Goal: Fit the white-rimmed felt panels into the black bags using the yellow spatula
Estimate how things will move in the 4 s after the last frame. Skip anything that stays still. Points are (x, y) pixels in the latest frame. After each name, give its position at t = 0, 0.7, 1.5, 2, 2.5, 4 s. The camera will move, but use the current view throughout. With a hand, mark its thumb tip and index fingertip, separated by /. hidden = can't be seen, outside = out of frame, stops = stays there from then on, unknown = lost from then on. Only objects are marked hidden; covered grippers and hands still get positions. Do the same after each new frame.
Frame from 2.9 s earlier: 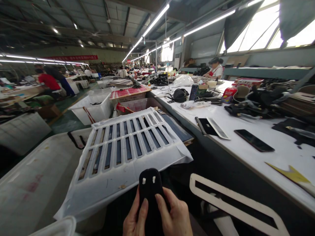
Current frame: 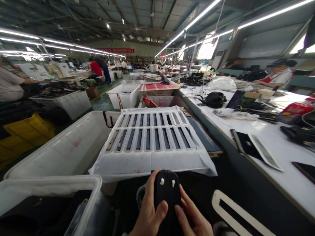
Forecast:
black bag with wrapped metal fittings: (167, 203) (169, 205) (171, 208) (177, 218) (172, 212) (168, 204)
left hand: (162, 200)/(156, 171) (156, 184)/(163, 172) (165, 186)/(168, 186) (166, 187)/(169, 188) (154, 180)/(166, 183) (170, 195)/(159, 172)
right hand: (178, 205)/(178, 186) (177, 194)/(176, 172) unknown

